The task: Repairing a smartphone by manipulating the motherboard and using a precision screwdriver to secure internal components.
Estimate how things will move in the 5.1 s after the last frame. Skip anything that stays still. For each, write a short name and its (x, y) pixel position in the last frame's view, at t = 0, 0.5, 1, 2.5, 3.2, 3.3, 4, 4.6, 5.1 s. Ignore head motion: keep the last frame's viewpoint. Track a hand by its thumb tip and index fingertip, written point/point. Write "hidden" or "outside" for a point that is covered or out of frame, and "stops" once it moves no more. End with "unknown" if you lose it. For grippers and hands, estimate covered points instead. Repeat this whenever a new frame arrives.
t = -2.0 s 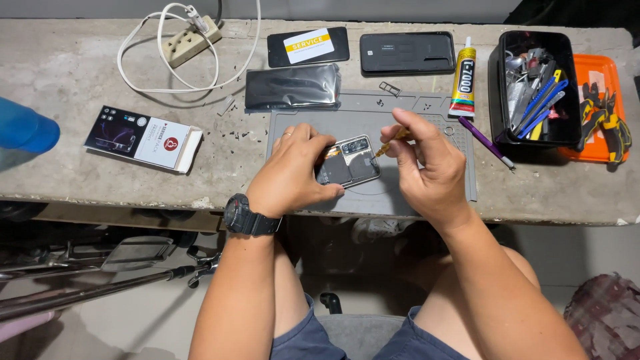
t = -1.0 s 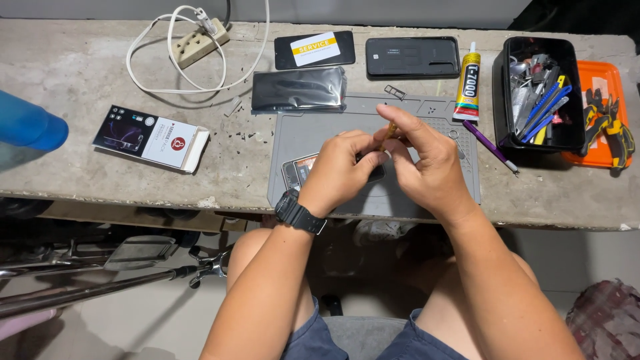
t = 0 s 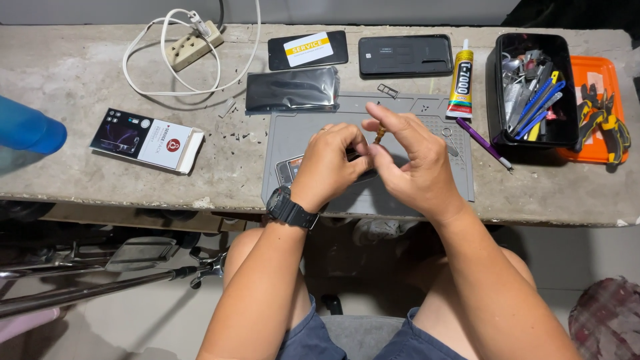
opened smartphone: (322, 167) (322, 167) (332, 166) (346, 135) (344, 128) (344, 128) (332, 124) (305, 132) (312, 144)
gold precision screwdriver: (379, 136) (378, 138) (385, 135) (399, 145) (396, 146) (395, 146) (399, 149) (399, 148) (418, 119)
left hand: (374, 161)/(363, 153) (381, 161)/(378, 153) (335, 180)/(326, 134) (339, 144)/(347, 145) (338, 135)/(340, 143) (341, 134)/(339, 144) (313, 133)/(332, 131) (298, 132)/(292, 111) (306, 142)/(301, 123)
right hand: (371, 144)/(366, 108) (376, 138)/(365, 111) (379, 138)/(378, 108) (403, 152)/(395, 141) (415, 127)/(379, 85) (405, 133)/(361, 112) (403, 136)/(387, 120) (404, 152)/(401, 147) (436, 103)/(436, 100)

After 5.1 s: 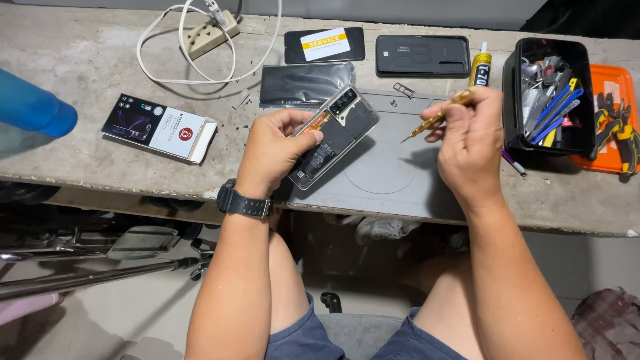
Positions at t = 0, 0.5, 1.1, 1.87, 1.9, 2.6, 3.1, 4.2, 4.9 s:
opened smartphone: (328, 137) (348, 155) (346, 154) (349, 155) (350, 157) (354, 160) (356, 159) (361, 130) (369, 121)
gold precision screwdriver: (437, 117) (439, 113) (434, 115) (426, 121) (428, 119) (423, 113) (417, 124) (443, 127) (454, 117)
left hand: (320, 135)/(316, 117) (344, 153)/(343, 133) (340, 151)/(339, 132) (343, 152)/(342, 135) (345, 152)/(344, 136) (349, 157)/(347, 142) (353, 156)/(351, 139) (368, 135)/(366, 145) (355, 123)/(365, 125)
right hand: (457, 102)/(455, 99) (439, 112)/(459, 93) (427, 116)/(445, 98) (409, 124)/(421, 109) (405, 124)/(416, 110) (393, 127)/(408, 103) (394, 131)/(406, 108) (445, 122)/(427, 91) (444, 120)/(429, 99)

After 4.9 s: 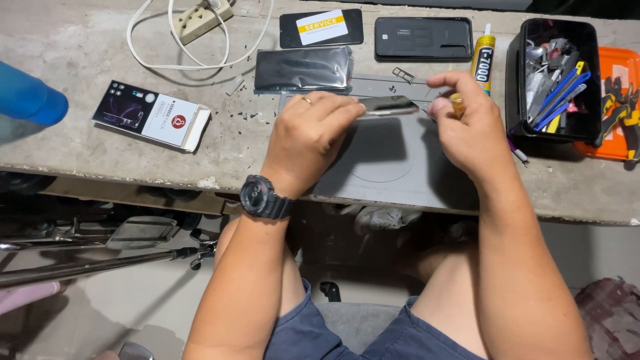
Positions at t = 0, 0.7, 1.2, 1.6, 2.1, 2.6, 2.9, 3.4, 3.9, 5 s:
opened smartphone: (365, 108) (345, 144) (350, 146) (349, 145) (345, 145) (345, 145) (345, 145) (345, 145) (343, 145) (349, 145)
gold precision screwdriver: (455, 104) (436, 105) (395, 129) (393, 131) (387, 131) (385, 133) (389, 129) (387, 128) (390, 129) (407, 130)
left hand: (352, 110)/(362, 112) (338, 134)/(344, 129) (350, 168)/(358, 121) (350, 171)/(355, 123) (380, 147)/(393, 138) (385, 151)/(384, 147) (393, 152)/(387, 145) (385, 157)/(378, 142) (326, 120)/(330, 109) (349, 133)/(352, 127)
right hand: (445, 107)/(429, 85) (437, 100)/(457, 74) (398, 126)/(402, 97) (394, 126)/(398, 95) (377, 133)/(376, 112) (384, 133)/(374, 104) (389, 132)/(376, 99) (384, 130)/(377, 105) (379, 136)/(385, 102) (403, 134)/(417, 93)

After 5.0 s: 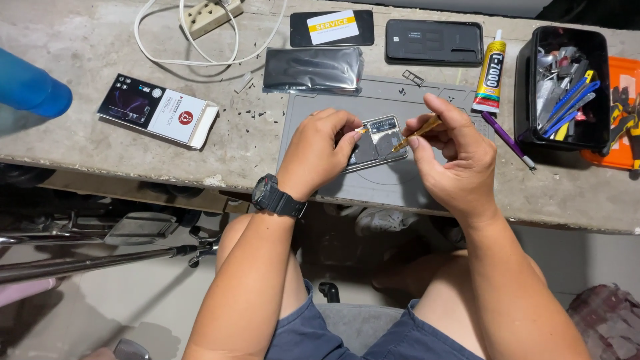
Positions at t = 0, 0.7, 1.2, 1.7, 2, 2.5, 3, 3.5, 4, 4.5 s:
gold precision screwdriver: (417, 133) (407, 134) (404, 132) (403, 131) (406, 129) stops
left hand: (357, 134)/(360, 128) (380, 142)/(390, 134) (403, 157)/(386, 145) (402, 160)/(411, 140) (399, 156)/(391, 140) (401, 155)/(404, 142) (404, 158)/(391, 143) (389, 151)/(392, 140) (403, 156)/(393, 144) (388, 168)/(385, 134)
right hand: (413, 137)/(429, 97) (396, 137)/(407, 105) (395, 134)/(396, 108) (392, 134)/(396, 107) (392, 134)/(399, 103) (406, 136)/(409, 99) (403, 132)/(406, 102) (392, 138)/(400, 106) (396, 133)/(404, 104) (406, 131)/(414, 98)

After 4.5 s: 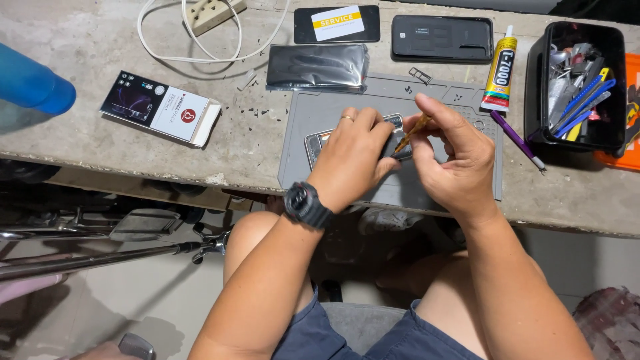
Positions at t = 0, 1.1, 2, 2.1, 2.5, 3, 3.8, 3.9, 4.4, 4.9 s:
gold precision screwdriver: (413, 131) (413, 141) (449, 135) (447, 134) (441, 134) (438, 129) (434, 131) (429, 132) (435, 129) (437, 128)
left hand: (392, 168)/(389, 134) (397, 166)/(382, 117) (391, 170)/(397, 121) (394, 169)/(405, 129) (393, 168)/(406, 139) (420, 147)/(431, 140) (424, 155)/(421, 147) (429, 153)/(413, 139) (424, 154)/(428, 139) (418, 150)/(416, 150)
right hand: (411, 132)/(419, 98) (407, 142)/(426, 108) (439, 137)/(466, 101) (438, 138)/(465, 102) (434, 135)/(458, 101) (426, 135)/(442, 99) (426, 134)/(429, 109) (422, 136)/(422, 109) (425, 127)/(429, 106) (426, 130)/(431, 99)

